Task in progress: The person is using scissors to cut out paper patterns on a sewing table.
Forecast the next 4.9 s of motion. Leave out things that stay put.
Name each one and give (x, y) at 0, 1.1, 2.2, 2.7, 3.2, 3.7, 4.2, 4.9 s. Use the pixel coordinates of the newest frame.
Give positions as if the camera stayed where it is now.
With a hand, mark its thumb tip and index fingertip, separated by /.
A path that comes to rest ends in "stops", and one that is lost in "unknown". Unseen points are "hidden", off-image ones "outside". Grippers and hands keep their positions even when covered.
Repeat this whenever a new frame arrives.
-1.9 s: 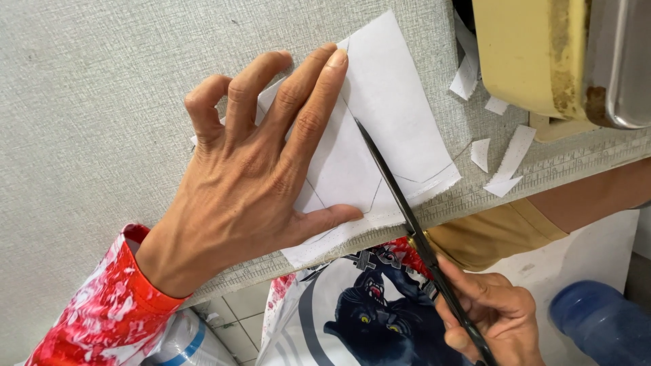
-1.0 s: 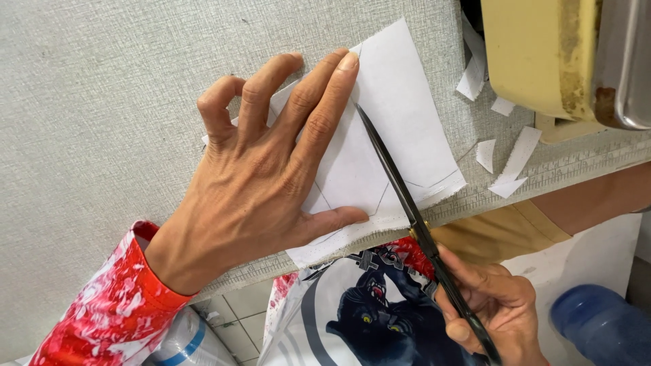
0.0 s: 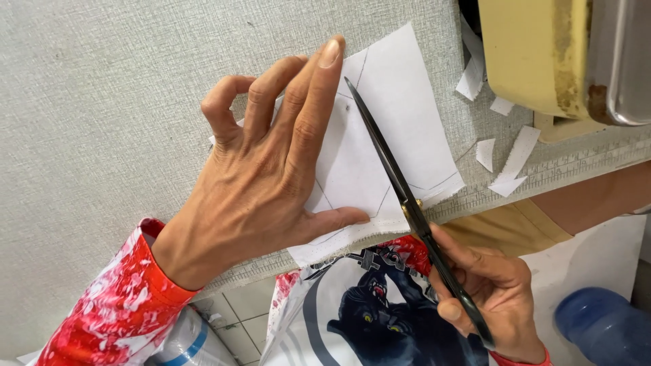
black tailor scissors: (412, 210) (409, 198) (516, 237) (562, 231) (528, 246) (528, 243) (531, 244) (524, 244)
narrow white paper pattern piece: (412, 124) (412, 124) (443, 161) outside (602, 204) (600, 211) (605, 220) (608, 225)
wide white paper pattern piece with pencil lines: (334, 178) (288, 159) (246, 154) stops
left hand: (380, 224)/(328, 61) (344, 203)/outside (426, 176)/(445, 131) outside outside outside/(579, 260) outside/(620, 261) outside/(617, 269)
right hand: (441, 306)/(438, 229) (431, 300)/(436, 219) (514, 326)/(538, 259) (552, 342)/(572, 248) (535, 363)/(554, 266) (533, 359)/(554, 265) (536, 365)/(557, 267) (521, 356)/(547, 267)

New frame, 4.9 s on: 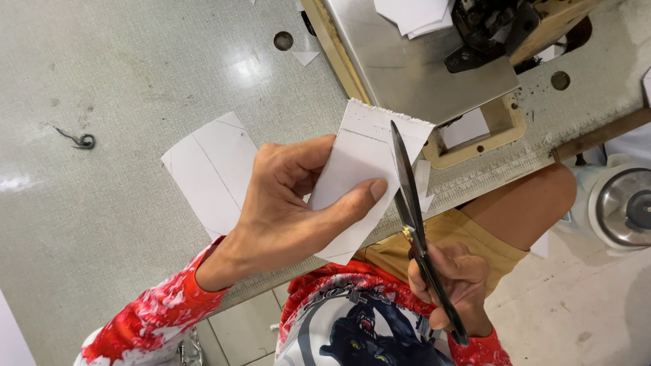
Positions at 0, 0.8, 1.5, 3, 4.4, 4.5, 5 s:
black tailor scissors: (415, 235) (413, 237) (414, 240) (416, 247) stops
narrow white paper pattern piece: (361, 179) (360, 179) (359, 184) (320, 181) stops
left hand: (383, 183)/(363, 196) (380, 186)/(369, 194) (378, 189)/(356, 203) (356, 175)/(341, 180) stops
right hand: (434, 327)/(432, 248) (415, 320)/(428, 252) (420, 319)/(427, 255) (429, 325)/(426, 263) (428, 328)/(430, 262) stops

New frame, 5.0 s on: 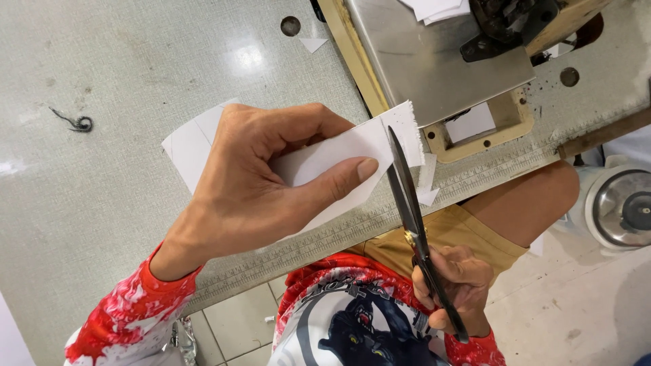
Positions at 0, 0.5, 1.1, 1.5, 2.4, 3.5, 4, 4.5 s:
narrow white paper pattern piece: (336, 168) (337, 167) (339, 170) (338, 171) (333, 171) (281, 74) (307, 96) (303, 116)
left hand: (374, 163)/(360, 166) (375, 162)/(361, 167) (377, 167)/(363, 169) (375, 168)/(360, 170) (369, 167)/(356, 176) (244, 46)/(219, 39) (366, 140)/(328, 88) (352, 142)/(338, 127)
right hand: (433, 323)/(432, 254) (433, 321)/(435, 252) (429, 321)/(433, 258) (425, 318)/(431, 256) (421, 317)/(431, 252) (429, 307)/(429, 242) (427, 309)/(433, 245) (431, 312)/(437, 247)

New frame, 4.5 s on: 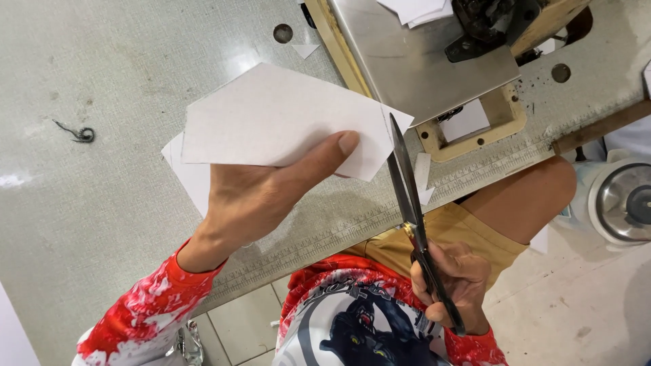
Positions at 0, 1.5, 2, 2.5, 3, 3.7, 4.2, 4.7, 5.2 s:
black tailor scissors: (416, 230) (412, 235) (409, 234) (408, 233) (409, 234) (409, 234) (407, 233) (441, 221) (542, 207)
narrow white paper pattern piece: (290, 120) (281, 121) (274, 122) (272, 123) (272, 130) (278, 135) (283, 133) (271, 78) outside
left hand: (337, 143)/(326, 130) (353, 147)/(331, 136) (352, 148)/(327, 139) (349, 148)/(319, 132) (347, 150)/(298, 100) (356, 156)/(318, 126) (355, 156)/(313, 109) (333, 122)/(302, 102) outside
right hand: (426, 310)/(431, 245) (420, 310)/(426, 250) (418, 312)/(425, 251) (415, 311)/(424, 249) (417, 312)/(425, 250) (415, 311)/(424, 252) (412, 309)/(418, 248) (438, 287)/(449, 242) (518, 278)/(552, 230)

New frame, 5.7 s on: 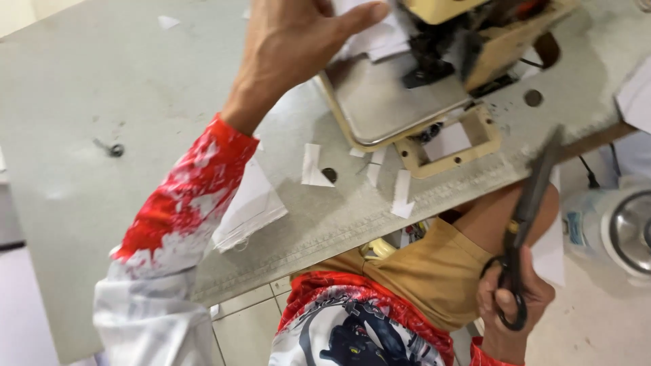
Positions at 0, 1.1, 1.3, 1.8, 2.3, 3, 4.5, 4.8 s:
black tailor scissors: (516, 228) (437, 214) (442, 213) (426, 219) (427, 216) (401, 282) (364, 256) (358, 252)
wide white paper pattern piece with pencil lines: (247, 203) (247, 203) (247, 203) (203, 184) (232, 169) (274, 203) (275, 227) (276, 227)
L-shaped white paper scrap: (312, 170) (303, 165) (239, 90) (234, 123) stops
left hand: (384, 10)/(343, 2) (293, 204)/(305, 178) (248, 128)/(245, 106) (217, 201)/(207, 126) (257, 181)/(244, 132) (270, 217)/(283, 195) (271, 241)/(283, 202) (271, 239)/(282, 202)
right hand: (499, 295)/(527, 249) (456, 281)/(451, 221) (460, 282)/(458, 221) (448, 283)/(442, 222) (449, 282)/(445, 221) (464, 314)/(424, 289) (390, 314)/(381, 267) (376, 308)/(374, 264)

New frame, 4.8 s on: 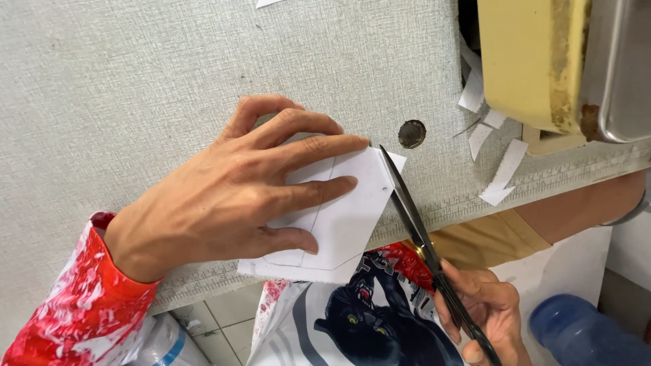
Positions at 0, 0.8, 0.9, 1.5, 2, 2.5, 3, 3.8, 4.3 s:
black tailor scissors: (427, 250) (428, 251) (428, 251) (428, 251) (428, 253) (427, 254) (426, 255) (457, 241) (448, 277)
wide white paper pattern piece with pencil lines: (320, 210) (320, 210) (320, 209) (321, 208) (322, 207) (322, 206) (322, 206) (313, 162) (323, 178)
left hand: (331, 249)/(348, 185) (327, 243)/(349, 185) (324, 245)/(348, 184) (325, 243)/(348, 181) (330, 240)/(350, 179) (337, 241)/(348, 176) (333, 242)/(347, 178) (325, 169)/(322, 128) (347, 196)/(324, 118)
right hand: (476, 354)/(444, 265) (460, 345)/(447, 265) (458, 345)/(446, 266) (454, 345)/(448, 268) (451, 346)/(446, 269) (448, 349)/(446, 271) (444, 344)/(445, 271) (468, 335)/(475, 263) (521, 364)/(469, 288)

